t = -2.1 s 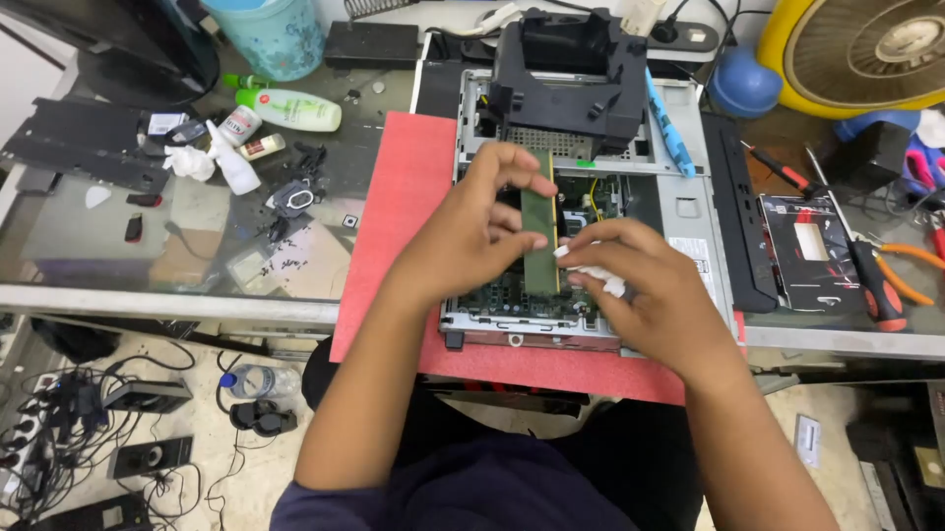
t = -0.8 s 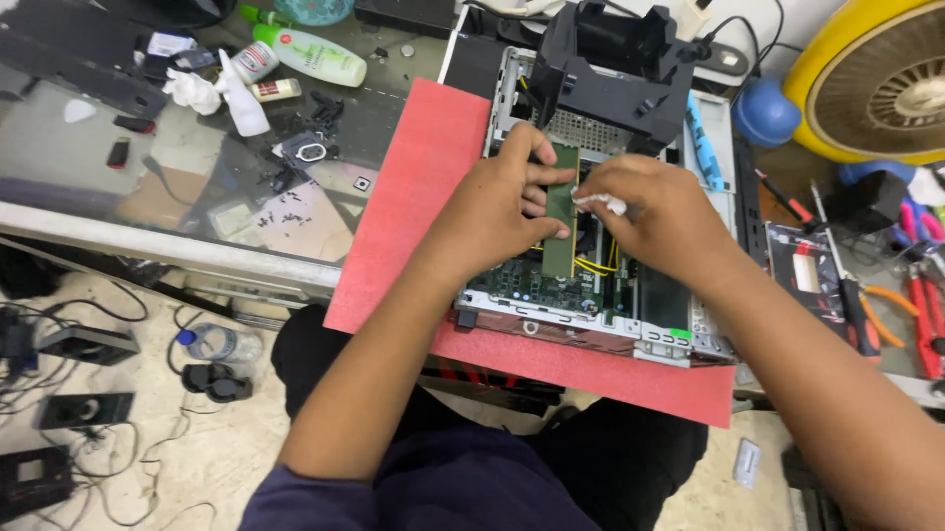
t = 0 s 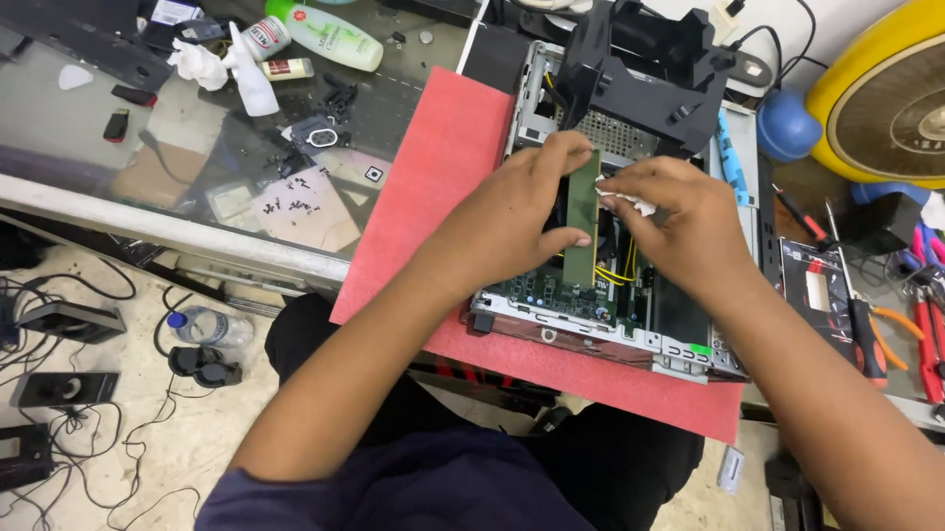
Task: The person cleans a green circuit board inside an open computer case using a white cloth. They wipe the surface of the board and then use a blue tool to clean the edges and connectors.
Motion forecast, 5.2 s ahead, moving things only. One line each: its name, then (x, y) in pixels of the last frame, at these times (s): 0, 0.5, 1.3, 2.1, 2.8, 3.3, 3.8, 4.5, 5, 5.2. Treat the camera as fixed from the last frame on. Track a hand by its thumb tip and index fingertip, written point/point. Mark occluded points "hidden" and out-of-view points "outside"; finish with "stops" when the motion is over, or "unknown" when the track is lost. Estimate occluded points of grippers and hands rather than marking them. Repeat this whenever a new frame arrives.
small white wiping cloth: (622, 196) (625, 181) (634, 213) (633, 238) (623, 274) (625, 275) (624, 289) (643, 215) (624, 186) (622, 188)
left hand: (577, 237)/(585, 148) (576, 228)/(587, 148) (578, 231)/(589, 135) (577, 230)/(588, 125) stops
right hand: (608, 197)/(598, 188) (616, 180)/(606, 170) (615, 214)/(602, 210) (617, 237)/(606, 238) (604, 271)/(592, 267) (607, 281)/(590, 273) (601, 286)/(587, 281) (619, 212)/(612, 207) (619, 181)/(607, 163) (619, 185)/(605, 163)

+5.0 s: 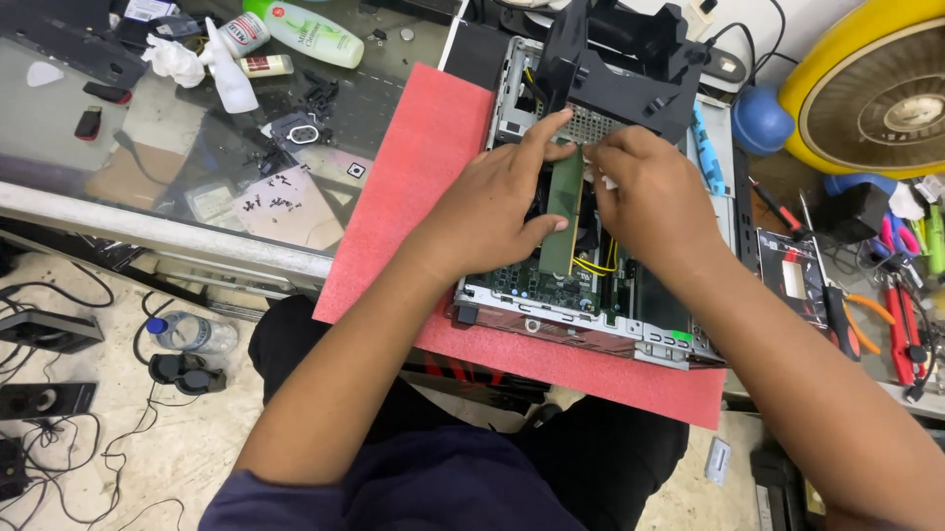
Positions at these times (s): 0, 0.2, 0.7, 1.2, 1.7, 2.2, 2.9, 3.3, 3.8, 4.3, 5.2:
small white wiping cloth: (605, 177) (604, 179) (605, 193) (602, 212) (601, 221) (608, 229) (601, 231) (598, 254) (598, 267) (595, 266) (609, 190)
right hand: (600, 173)/(588, 155) (600, 176)/(586, 155) (601, 192)/(590, 184) (594, 206)/(590, 204) (600, 215)/(596, 215) (589, 236)/(578, 225) (589, 234)/(580, 230) (587, 262)/(575, 258) (587, 276)/(574, 274) (587, 275)/(573, 273) (594, 200)/(590, 196)

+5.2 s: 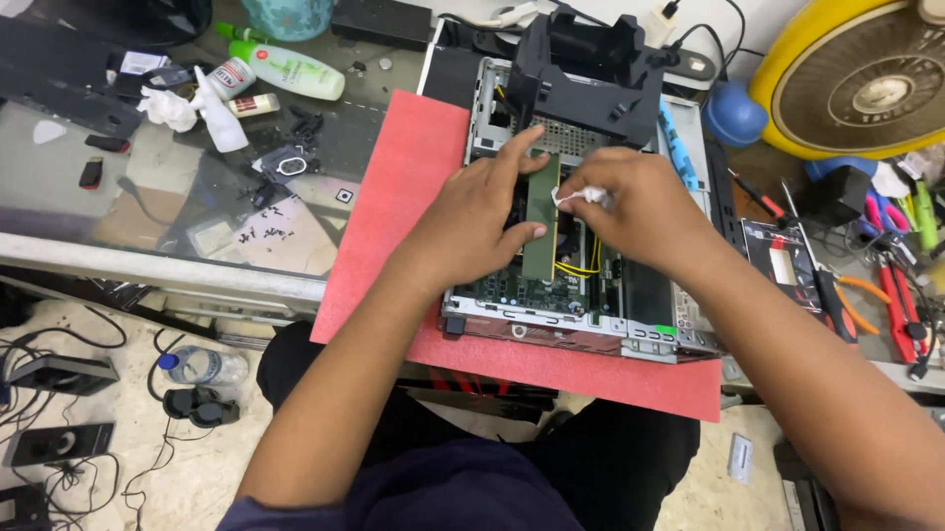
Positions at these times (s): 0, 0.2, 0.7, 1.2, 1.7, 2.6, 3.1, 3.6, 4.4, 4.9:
small white wiping cloth: (582, 195) (580, 191) (578, 198) (573, 178) (570, 175) (549, 215) (557, 226) (555, 223) (548, 224) (563, 248)
left hand: (538, 230)/(539, 132) (539, 230)/(540, 132) (540, 231)/(539, 132) (539, 230)/(536, 131) (540, 230)/(537, 130) (544, 258)/(540, 130) (540, 278)/(544, 135) (545, 283)/(554, 141) stops
right hand: (570, 206)/(564, 202) (571, 202)/(563, 198) (573, 205)/(566, 204) (570, 183)/(564, 177) (571, 172)/(566, 172) (554, 216)/(546, 221) (559, 229)/(551, 235) (571, 231)/(554, 233) (575, 230)/(553, 231) (570, 252)/(552, 250)

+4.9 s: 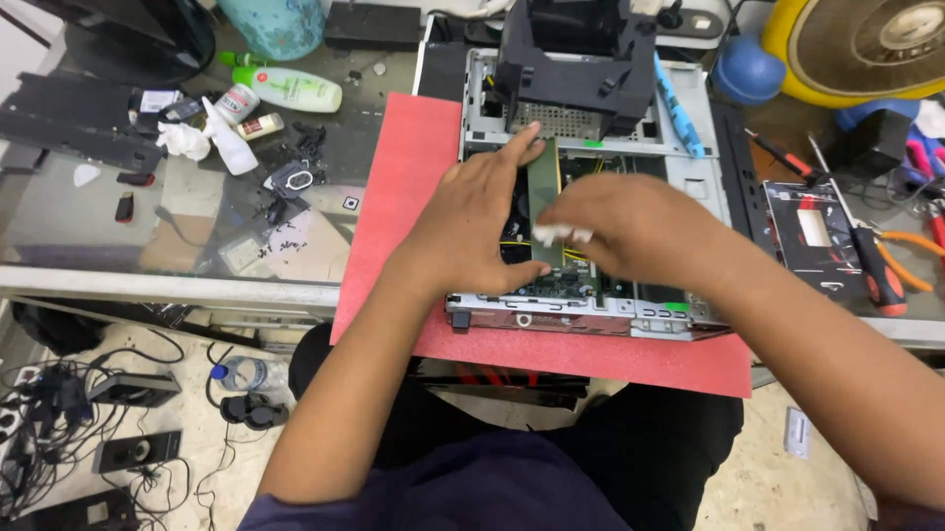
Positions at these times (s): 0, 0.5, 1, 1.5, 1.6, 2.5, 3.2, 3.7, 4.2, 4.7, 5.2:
small white wiping cloth: (561, 233) (565, 214) (553, 201) (561, 203) (568, 187) (567, 184) (577, 178) (578, 187) (575, 189) (572, 184) (574, 168)
right hand: (568, 237)/(550, 236) (575, 224)/(563, 219) (555, 209)/(548, 200) (558, 216)/(553, 209) (566, 199)/(563, 192) (572, 191)/(576, 186) (575, 189)/(573, 180) (573, 198)/(572, 188) (572, 197)/(566, 190) (573, 192)/(564, 185) (572, 177)/(564, 167)

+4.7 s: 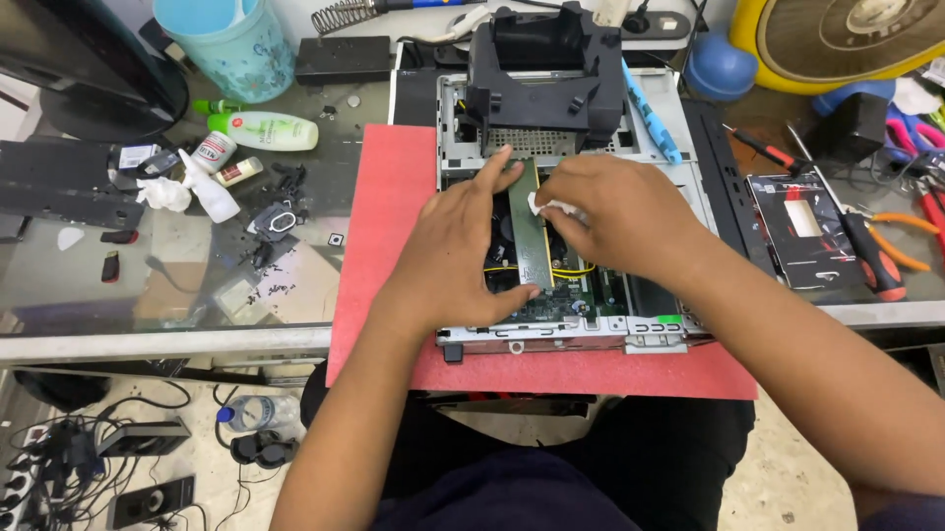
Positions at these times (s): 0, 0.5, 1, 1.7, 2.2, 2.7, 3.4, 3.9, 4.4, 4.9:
right hand: (553, 213)/(543, 207) (550, 197)/(542, 187) (554, 224)/(544, 213) (548, 221)/(543, 212) (550, 221)/(538, 193) (559, 215)/(551, 207) (552, 215)/(542, 207) (552, 204)/(543, 200) (553, 212)/(550, 209) (549, 206)/(546, 210)

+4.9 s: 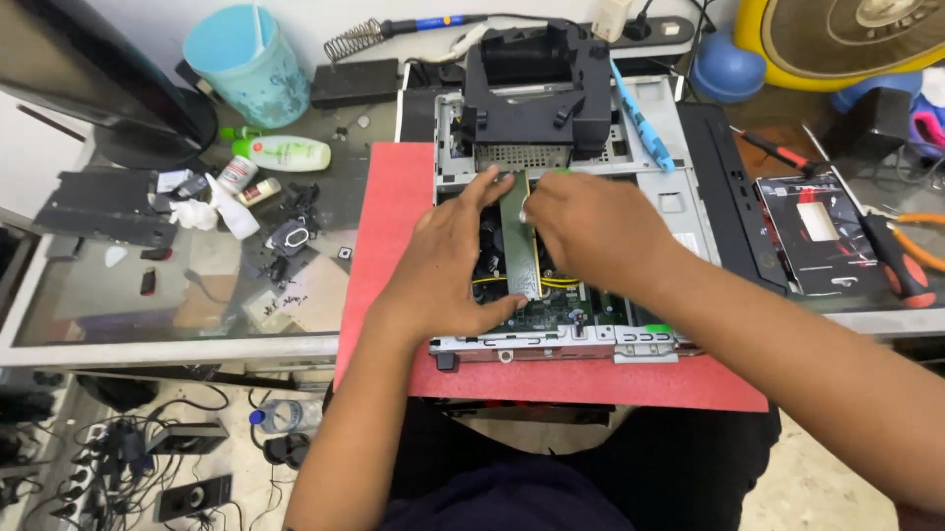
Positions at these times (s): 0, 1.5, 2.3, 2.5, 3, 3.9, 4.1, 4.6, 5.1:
small white wiping cloth: (524, 212) (529, 223) (527, 232) (527, 219) (532, 263) (527, 239) (527, 201) stops
right hand: (537, 216)/(536, 220) (538, 227)/(542, 226) (538, 237)/(538, 237) (541, 222)/(535, 222) (564, 264)/(561, 273) (539, 245)/(539, 247) (535, 204)/(533, 205) stops

